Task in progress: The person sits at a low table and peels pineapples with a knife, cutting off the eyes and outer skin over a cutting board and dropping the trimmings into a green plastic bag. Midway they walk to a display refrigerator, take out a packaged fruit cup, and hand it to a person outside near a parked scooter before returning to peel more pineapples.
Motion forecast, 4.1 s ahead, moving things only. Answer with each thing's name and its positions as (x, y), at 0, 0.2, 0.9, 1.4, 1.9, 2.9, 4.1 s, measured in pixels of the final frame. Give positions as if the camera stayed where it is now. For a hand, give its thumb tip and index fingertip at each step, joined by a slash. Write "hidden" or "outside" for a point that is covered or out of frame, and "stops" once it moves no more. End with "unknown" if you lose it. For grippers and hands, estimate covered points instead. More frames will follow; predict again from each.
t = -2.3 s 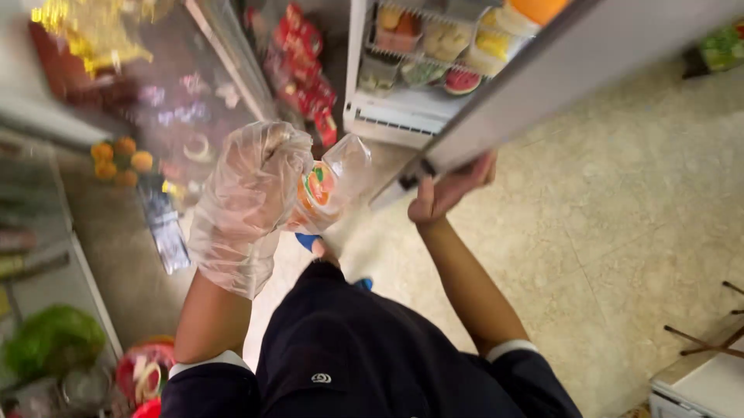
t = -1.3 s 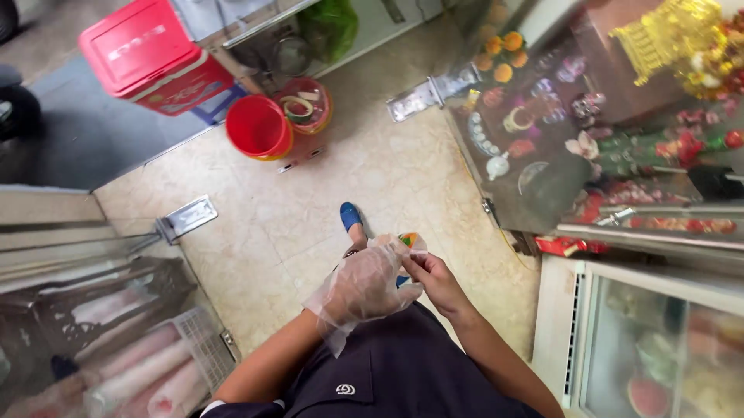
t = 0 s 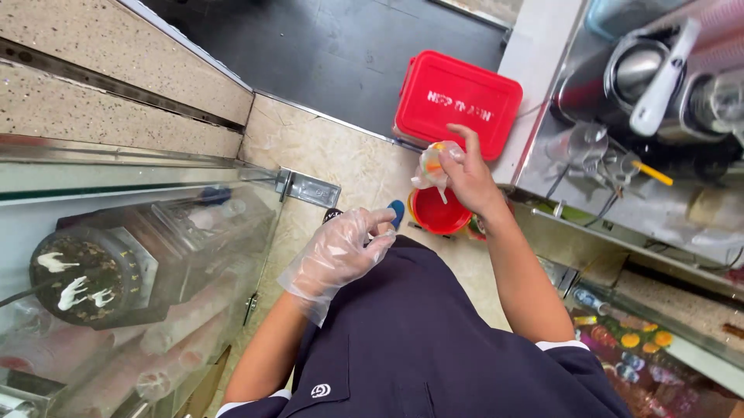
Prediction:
bagged plastic cup with orange contents: (437, 165) (421, 84) outside outside outside outside hidden
blue banknotes: hidden hidden hidden outside outside hidden (264, 309)
left hand: (392, 240)/(393, 218) (353, 126)/(352, 99) outside outside outside outside (325, 354)/(313, 339)
right hand: (444, 151)/(448, 131) (446, 58)/(429, 70) outside outside outside outside (274, 270)/(266, 285)

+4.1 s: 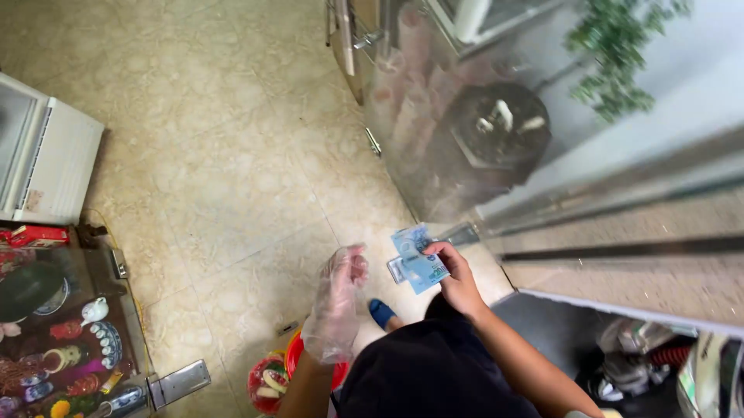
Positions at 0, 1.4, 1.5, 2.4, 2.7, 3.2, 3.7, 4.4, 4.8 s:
blue banknotes: (420, 259) outside outside outside outside stops
left hand: (345, 257)/(361, 253) outside outside outside outside outside outside outside outside
right hand: (429, 270)/(425, 257) outside outside outside outside outside outside outside outside

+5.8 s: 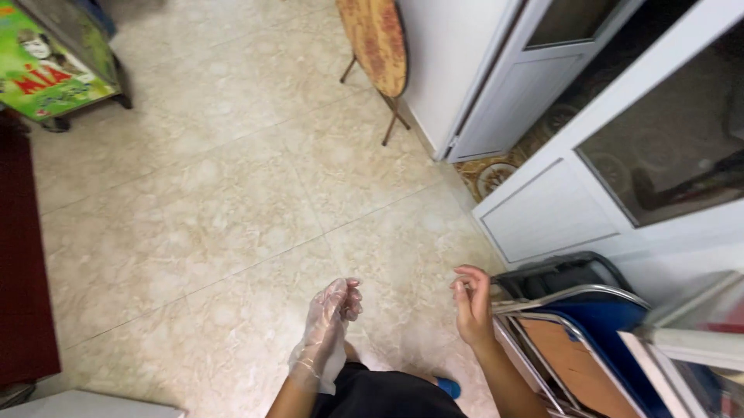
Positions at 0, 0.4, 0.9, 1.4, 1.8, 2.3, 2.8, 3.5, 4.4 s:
left hand: (341, 281)/(356, 284) (233, 243)/(253, 245) (198, 114)/(222, 120) (124, 33)/(146, 39) outside outside outside outside outside
right hand: (458, 286)/(463, 270) (340, 233)/(344, 220) (297, 112)/(297, 102) (204, 12)/(201, 10) outside outside outside outside outside

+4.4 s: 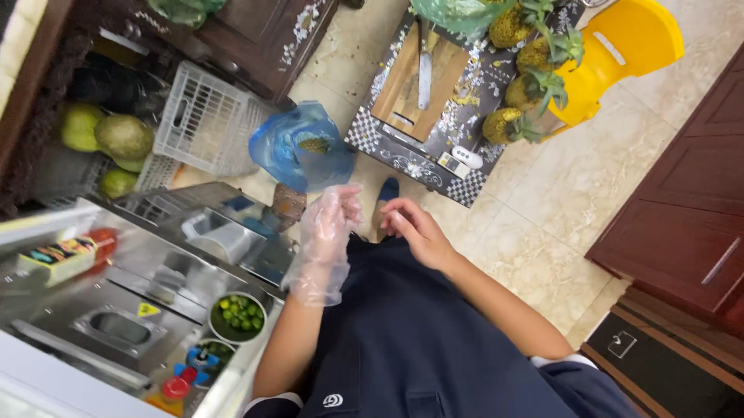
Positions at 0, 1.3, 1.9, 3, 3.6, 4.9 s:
left hand: (331, 192)/(354, 192) (391, 3)/(407, 27) outside outside (414, 50)/(399, 63) outside/(345, 2)
right hand: (394, 216)/(384, 213) (447, 83)/(439, 81) outside (370, 32)/(372, 41) (396, 80)/(397, 80) (370, 54)/(374, 60)

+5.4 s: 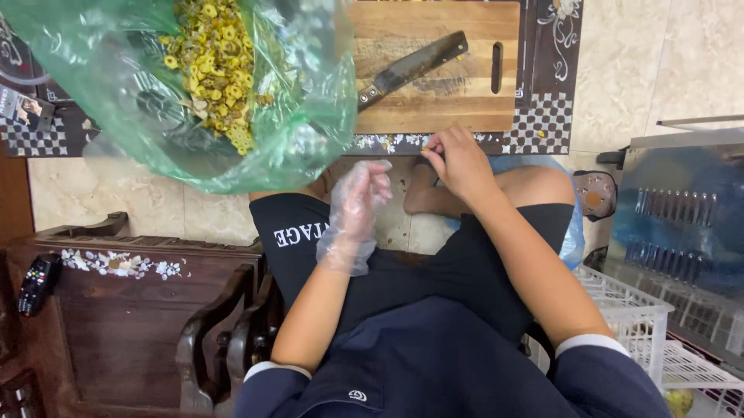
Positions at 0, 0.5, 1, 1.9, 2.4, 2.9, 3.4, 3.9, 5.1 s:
whole yellow pineapple: hidden hidden hidden hidden hidden (495, 203) (496, 204) (503, 223) (472, 204)
small pineapple scrap: (425, 150) (293, 68) hidden hidden hidden hidden hidden hidden hidden
left hand: (361, 170)/(384, 169) (383, 177)/(394, 171) (389, 179)/(399, 171) (396, 171)/(411, 165) (427, 188)/(447, 187) (531, 171)/(538, 195) (565, 159)/(572, 190) (545, 166)/(547, 176) (460, 281)/(478, 242)
right hand: (424, 158)/(433, 149) (295, 82)/(299, 63) (289, 71)/(284, 52) (297, 60)/(276, 25) (641, 193)/(636, 191) (498, 221)/(495, 216) (496, 220)/(501, 210) (492, 226)/(513, 228) (512, 205)/(476, 187)

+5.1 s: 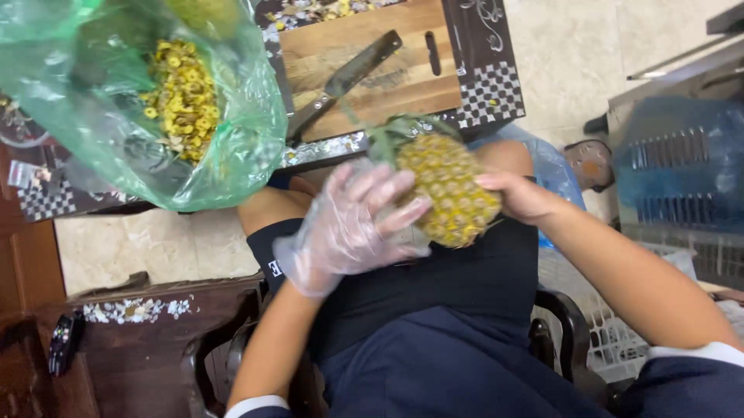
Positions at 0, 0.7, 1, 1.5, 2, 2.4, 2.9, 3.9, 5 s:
whole yellow pineapple: (448, 188) (314, 147) (287, 143) (324, 127) (353, 91) (360, 87) (356, 84) (352, 90) (348, 80)
large kitchen knife: (352, 75) (352, 75) (353, 65) (390, 73) (441, 99) (399, 81) (381, 84) (379, 93) (369, 81)
left hand: (428, 247)/(422, 196) (334, 195)/(294, 128) (285, 180)/(270, 146) (332, 164)/(289, 111) (359, 133)/(325, 61) (391, 133)/(346, 43) (378, 115)/(341, 46) (379, 116)/(337, 49) (373, 103)/(328, 45)
right hand: (480, 177)/(449, 172) (389, 98)/(374, 136) (319, 121)/(307, 91) (386, 116)/(394, 102) (433, 137)/(431, 136) (413, 146)/(412, 132) (404, 143)/(410, 140) (407, 137)/(415, 127) (395, 120)/(396, 115)

